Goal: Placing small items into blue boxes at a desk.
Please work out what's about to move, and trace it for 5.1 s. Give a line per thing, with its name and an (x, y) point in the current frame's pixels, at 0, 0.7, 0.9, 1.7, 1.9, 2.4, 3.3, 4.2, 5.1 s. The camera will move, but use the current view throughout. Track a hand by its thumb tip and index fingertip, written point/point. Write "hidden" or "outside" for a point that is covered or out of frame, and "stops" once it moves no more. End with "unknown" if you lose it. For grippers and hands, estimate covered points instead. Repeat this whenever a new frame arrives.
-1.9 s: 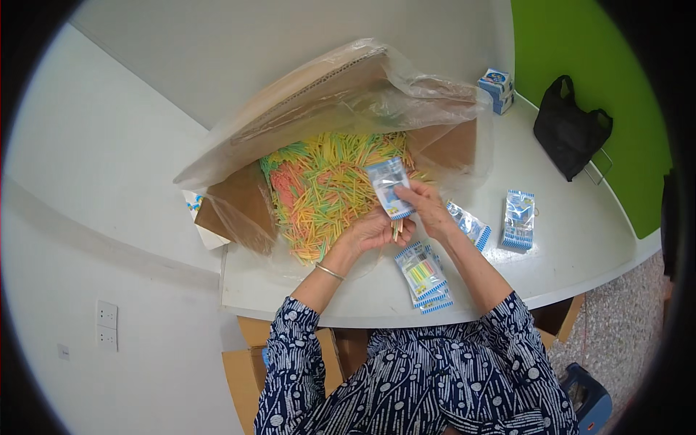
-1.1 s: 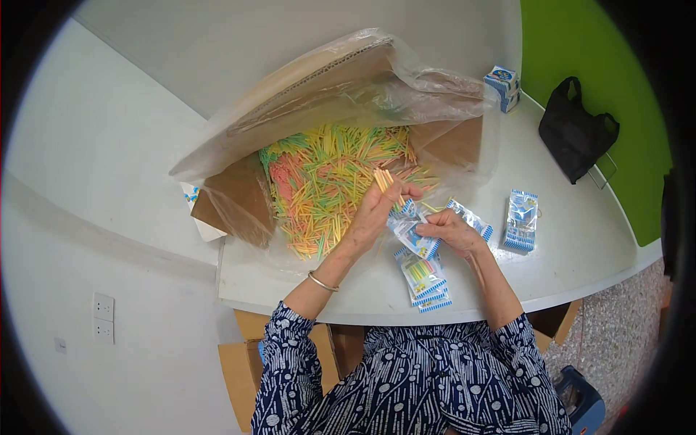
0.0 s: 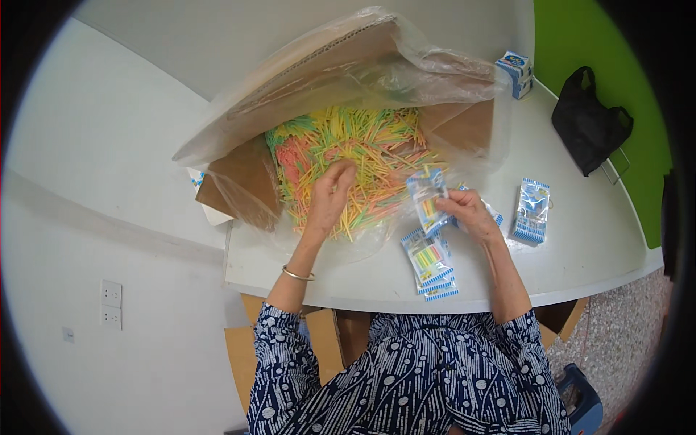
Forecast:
blue-edged clear pouch: (431, 201) (427, 201) (421, 205) (418, 213) (419, 209) (423, 213) (423, 218) (404, 262) (404, 262)
few colored sticks: hidden hidden (349, 184) (411, 181) (412, 175) hidden hidden hidden hidden
left hand: (352, 171)/(356, 169) (355, 209)/(351, 210) (354, 187)/(349, 177) (404, 177)/(407, 169) (403, 173)/(409, 171) (427, 202)/(429, 178) (423, 213)/(425, 190) (322, 217)/(309, 193) (326, 193)/(324, 179)
right hand: (437, 205)/(429, 205) (436, 201)/(429, 204) (430, 209)/(424, 212) (425, 213)/(423, 221) (426, 212)/(418, 212) (429, 213)/(420, 213) (422, 235)/(426, 237) (477, 208)/(481, 204) (463, 209)/(473, 215)

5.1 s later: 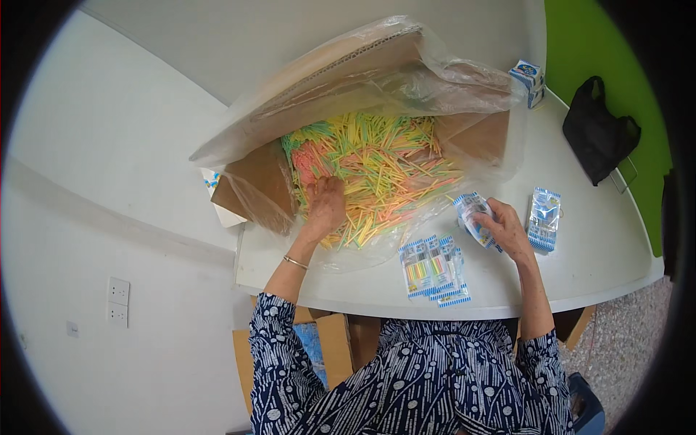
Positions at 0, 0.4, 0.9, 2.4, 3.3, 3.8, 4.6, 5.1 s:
blue-edged clear pouch: (476, 217) (461, 209) (441, 218) (438, 212) (444, 205) (441, 207) (432, 216) (430, 219)
bunch of colored sticks: hidden (343, 165) (391, 158) (422, 187) hidden hidden hidden hidden
few colored sticks: hidden hidden hidden hidden hidden (351, 171) (396, 160) (406, 169)
left hand: (341, 198)/(339, 184) (354, 170)/(359, 170) (401, 160)/(412, 165) (436, 217)/(431, 179) (365, 186)/(359, 182) (356, 182)/(353, 179) (401, 155)/(402, 158) (414, 171)/(418, 167)
right hand: (477, 217)/(486, 223) (460, 208)/(458, 210) (442, 216)/(438, 220) (443, 210)/(432, 207) (447, 214)/(442, 216) (443, 215)/(439, 218) (434, 222)/(438, 234) (434, 230)/(431, 232)

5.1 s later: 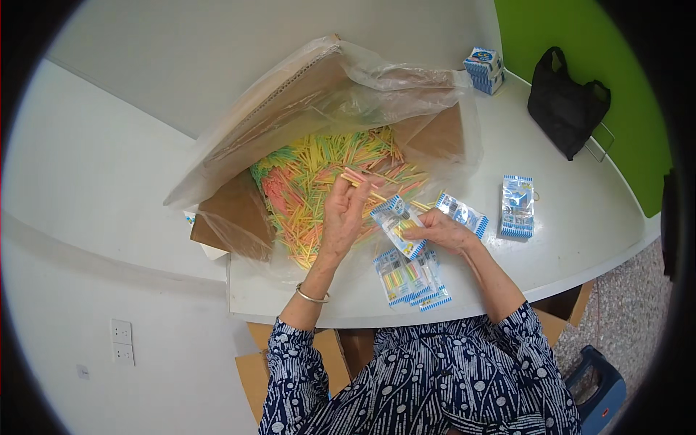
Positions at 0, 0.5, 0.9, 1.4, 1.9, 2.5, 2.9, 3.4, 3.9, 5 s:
blue-edged clear pouch: (399, 226) (403, 228) (406, 227) (400, 221) (403, 215) (401, 230) (391, 277) stops
blue-edged clear pouch: hidden hidden hidden hidden hidden hidden (451, 218) (455, 214) (448, 216) (413, 215)
few colored sticks: (361, 184) (381, 195) (397, 193) (385, 194) hidden hidden hidden hidden hidden hidden
left hand: (369, 184)/(374, 180) (389, 200)/(396, 193) (399, 199)/(400, 188) (379, 184)/(389, 183) (400, 210)/(393, 185) (405, 220)/(399, 203) (371, 246)/(363, 230) (289, 207)/(295, 188) (290, 200)/(291, 190) (365, 166)/(380, 170)
right hand: (403, 236)/(402, 239) (404, 236)/(401, 238) (405, 236)/(401, 237) (405, 229)/(400, 229) (409, 222)/(401, 226) (406, 237)/(404, 238) (463, 218)/(469, 206) (466, 207)/(466, 198) (455, 217)/(462, 211) (416, 214)/(413, 219)

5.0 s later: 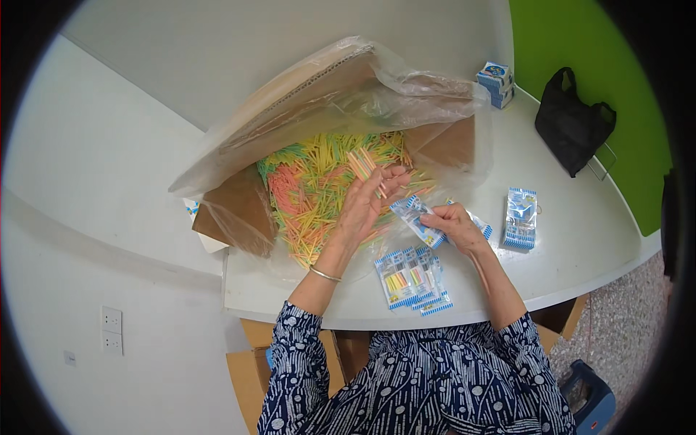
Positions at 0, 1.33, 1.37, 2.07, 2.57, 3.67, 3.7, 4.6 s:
blue-edged clear pouch: (420, 221) (412, 215) (413, 215) (412, 216) (431, 199) (425, 210) (425, 210) (404, 267)
bunch of colored sticks: (365, 171) (388, 186) (388, 186) hidden hidden hidden hidden hidden
left hand: (377, 169)/(391, 174) (405, 220)/(401, 187) (405, 221)/(399, 185) (412, 209)/(409, 190) (379, 228)/(378, 227) (380, 200)/(382, 192) (377, 194)/(378, 185) (400, 251)/(400, 247)
right hand: (423, 219)/(419, 225) (416, 216)/(408, 217) (416, 215)/(408, 216) (413, 224)/(406, 223) (431, 207)/(427, 209) (426, 215)/(425, 224) (426, 215)/(425, 225) (435, 247)/(444, 236)

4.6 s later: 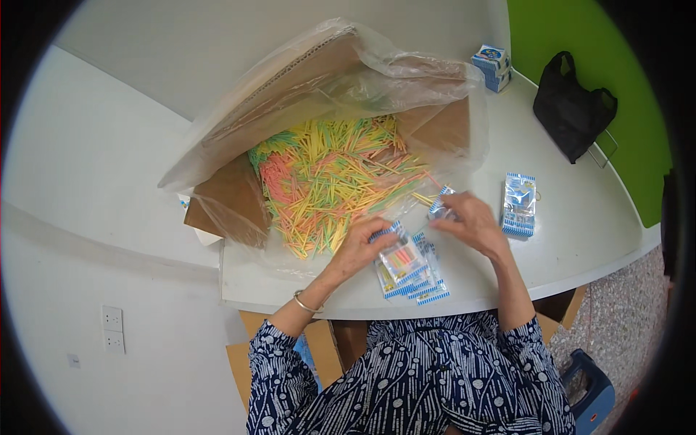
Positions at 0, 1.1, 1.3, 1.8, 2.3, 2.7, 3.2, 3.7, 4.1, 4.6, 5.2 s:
blue-edged clear pouch: (445, 207) (448, 194) (443, 186) (388, 153) (415, 171) (414, 189) (412, 207) (434, 185) (426, 196) (417, 211) (417, 217)
bunch of colored sticks: hidden hidden hidden (394, 207) (371, 178) (356, 155) (362, 163) (387, 232) (357, 185) (373, 171) (376, 177)
left hand: (394, 238)/(395, 234) (361, 176)/(363, 166) (355, 171)/(356, 163) (404, 197)/(408, 203) (382, 167)/(391, 174) (366, 146)/(381, 150) (373, 160)/(386, 166) (378, 229)/(386, 216) (370, 192)/(373, 189) (375, 156)/(389, 160) (387, 170)/(406, 174)
right hand: (431, 234)/(440, 222) (461, 197)/(464, 196) (454, 194)/(456, 199) (397, 152)/(387, 152) (419, 169)/(416, 169) (418, 190)/(412, 187) (417, 203)/(415, 198) (436, 183)/(434, 180) (424, 187)/(422, 190) (417, 201)/(413, 207) (415, 205)/(412, 212)

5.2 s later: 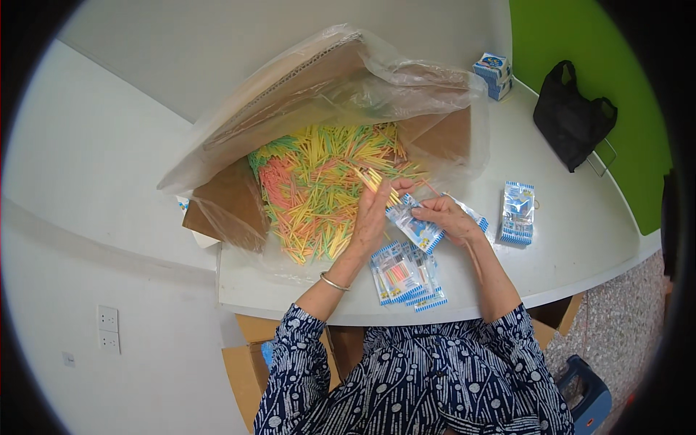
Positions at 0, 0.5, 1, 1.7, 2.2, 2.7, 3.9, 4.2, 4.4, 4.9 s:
blue-edged clear pouch: (415, 224) (414, 226) (414, 218) (405, 227) (430, 195) (416, 208) (393, 269) stops
blue-edged clear pouch: hidden hidden hidden hidden hidden hidden (452, 218) (450, 218) (443, 215) (429, 215)
left hand: (387, 178)/(406, 182) (395, 194)/(406, 188) (397, 204)/(396, 187) (404, 216)/(401, 197) (368, 227)/(373, 212) (376, 218)/(379, 209) (332, 194)/(331, 175) (325, 183)/(329, 167) (329, 180)/(332, 164) (327, 177)/(329, 163)
right hand: (414, 213)/(410, 219) (411, 215)/(406, 220) (413, 207)/(403, 208) (402, 237)/(412, 244) (426, 201)/(424, 208) (415, 215)/(417, 223) (461, 216)/(466, 206) (461, 209)/(464, 200) (453, 211)/(459, 201) (432, 211)/(439, 211)

